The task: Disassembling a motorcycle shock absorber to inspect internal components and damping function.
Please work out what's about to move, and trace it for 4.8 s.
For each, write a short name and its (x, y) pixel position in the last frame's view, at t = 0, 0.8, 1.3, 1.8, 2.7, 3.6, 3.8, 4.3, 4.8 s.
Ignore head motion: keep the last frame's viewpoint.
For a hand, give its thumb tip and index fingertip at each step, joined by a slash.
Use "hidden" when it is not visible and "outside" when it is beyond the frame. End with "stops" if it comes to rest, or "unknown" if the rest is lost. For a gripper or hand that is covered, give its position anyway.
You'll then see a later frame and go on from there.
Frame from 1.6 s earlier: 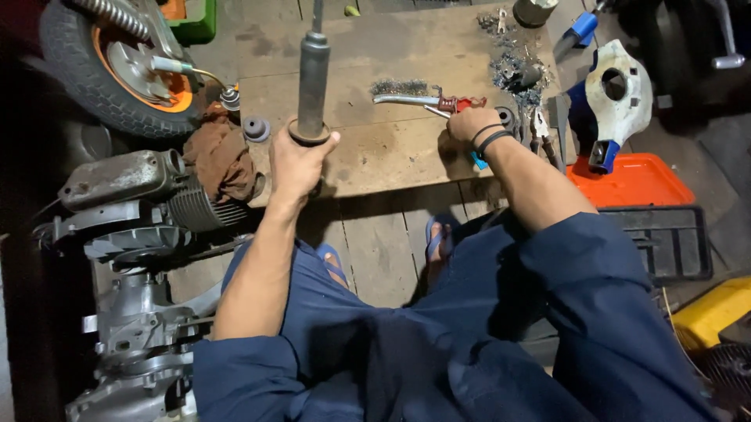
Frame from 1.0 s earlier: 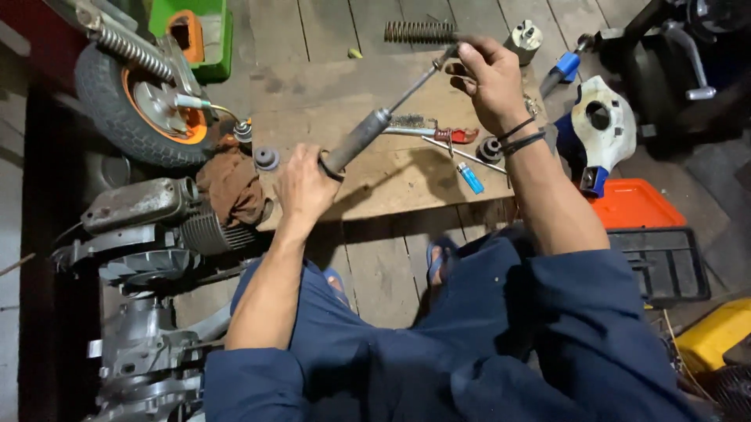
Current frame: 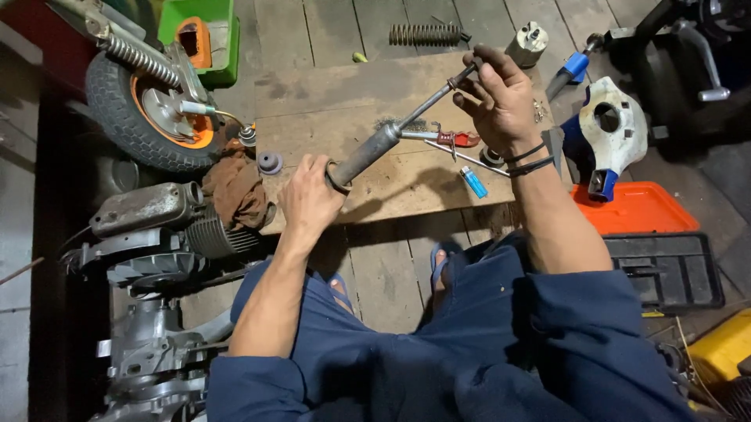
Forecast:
grey shock absorber damper with rod: (383, 140) (383, 141) (384, 140) (381, 138) (382, 137) (384, 139) (391, 142) (401, 164) (399, 152)
small dark hex nut: (476, 62) (482, 70) (479, 66) (479, 64) (485, 65) (490, 69) (495, 78) (508, 78) (496, 57)
left hand: (338, 178)/(328, 172) (326, 186)/(323, 165) (333, 182)/(325, 166) (329, 181)/(323, 165) (331, 169)/(319, 158) (344, 167)/(328, 163) (350, 169)/(334, 168) (375, 217)/(368, 189) (373, 211)/(365, 184)
right hand: (482, 67)/(477, 49) (476, 69)/(487, 75) (479, 60)/(479, 66) (481, 61)/(485, 73) (494, 59)/(492, 77) (498, 68)/(485, 54) (501, 67)/(484, 66) (520, 70)/(491, 66) (516, 57)/(505, 51)

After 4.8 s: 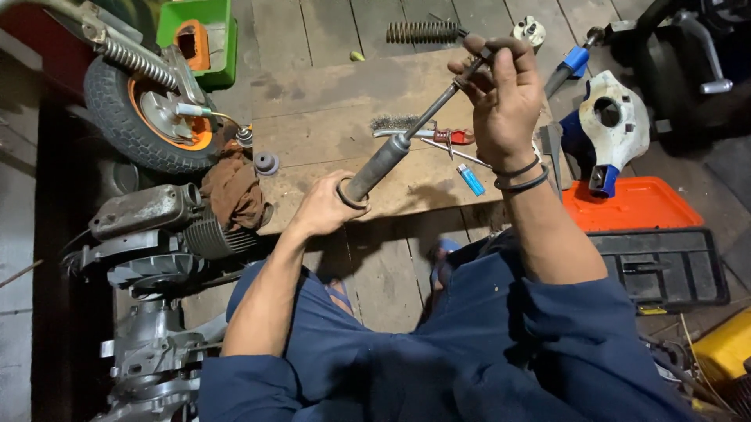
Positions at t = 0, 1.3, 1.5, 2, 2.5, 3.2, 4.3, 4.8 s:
left hand: (368, 211)/(360, 184) (367, 208)/(362, 179) (366, 208)/(360, 181) (367, 208)/(360, 178) (363, 200)/(355, 180) (347, 177)/(336, 165) stops
right hand: (506, 53)/(495, 48) (515, 45)/(507, 50) (510, 47)/(498, 57) (509, 53)/(495, 50) (493, 61)/(502, 58) stops

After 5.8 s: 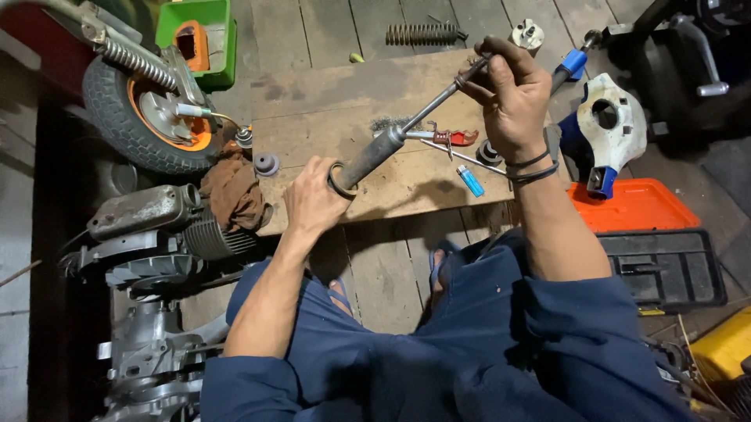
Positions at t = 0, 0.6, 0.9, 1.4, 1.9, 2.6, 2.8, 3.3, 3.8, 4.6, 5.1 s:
right hand: (493, 58)/(487, 41) (489, 60)/(486, 49) (488, 61)/(491, 53) (490, 62)/(495, 56) (484, 62)/(493, 60) (495, 59)/(503, 55) (496, 59)/(504, 57) (494, 59)/(501, 56) (493, 61)/(499, 60) stops

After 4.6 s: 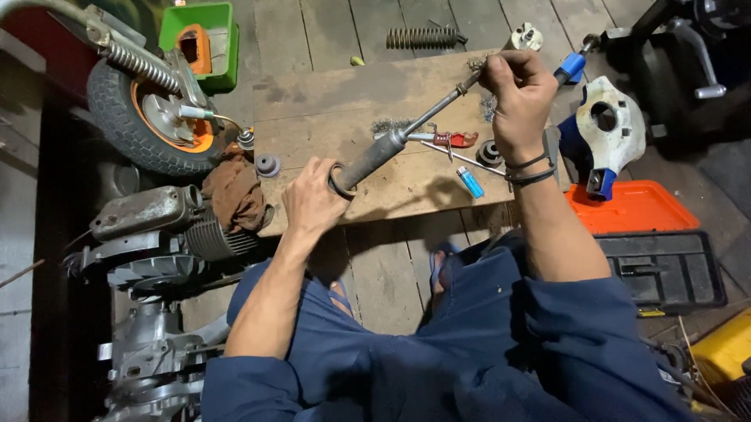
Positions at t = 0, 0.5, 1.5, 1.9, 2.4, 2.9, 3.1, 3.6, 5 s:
grey shock absorber damper with rod: (388, 144) (386, 143) (389, 144) (374, 149) (367, 149) (368, 151) (368, 151) (369, 152) (372, 155)
small dark hex nut: (487, 64) (483, 63) (488, 70) (475, 88) (467, 99) (469, 101) (469, 104) (470, 108) hidden
left hand: (365, 184)/(341, 163) (362, 184)/(340, 166) (350, 178)/(337, 165) (321, 182)/(318, 164) (305, 185)/(304, 162) (305, 187)/(306, 162) (303, 187)/(304, 162) (305, 184)/(305, 162) (297, 187)/(307, 162)
right hand: (490, 57)/(492, 62) (492, 61)/(493, 62) (500, 57)/(496, 74) (482, 83)/(478, 73) (473, 99)/(467, 88) (473, 105)/(469, 92) (474, 104)/(468, 92) (476, 109)/(470, 98) (467, 95)/(485, 123)

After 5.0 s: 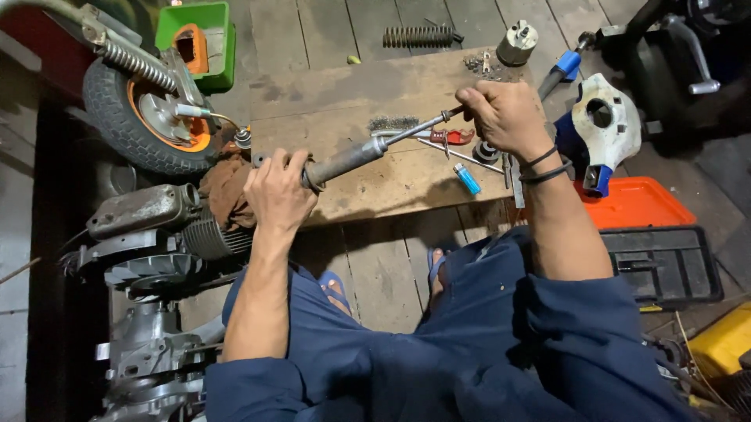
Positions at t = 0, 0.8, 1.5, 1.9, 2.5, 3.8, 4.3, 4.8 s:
grey shock absorber damper with rod: (367, 150) (365, 146) (366, 146) (366, 145) (366, 149) (358, 176) (360, 173) (394, 143)
small dark hex nut: hidden (466, 94) (464, 97) (466, 93) (466, 91) (454, 180) (448, 165) (466, 71)
left hand: (292, 183)/(302, 157) (301, 178)/(301, 158) (311, 171)/(302, 159) (300, 180)/(301, 154) (324, 174)/(312, 162) (340, 175)/(334, 160) (341, 175)/(337, 163) (382, 197)/(362, 164)
right hand: (460, 89)/(479, 117) (469, 100)/(464, 84) (463, 94)/(459, 96) (464, 96)/(459, 85) (469, 91)/(464, 101) (438, 190)/(431, 163) (433, 178)/(429, 155) (472, 57)/(459, 62)

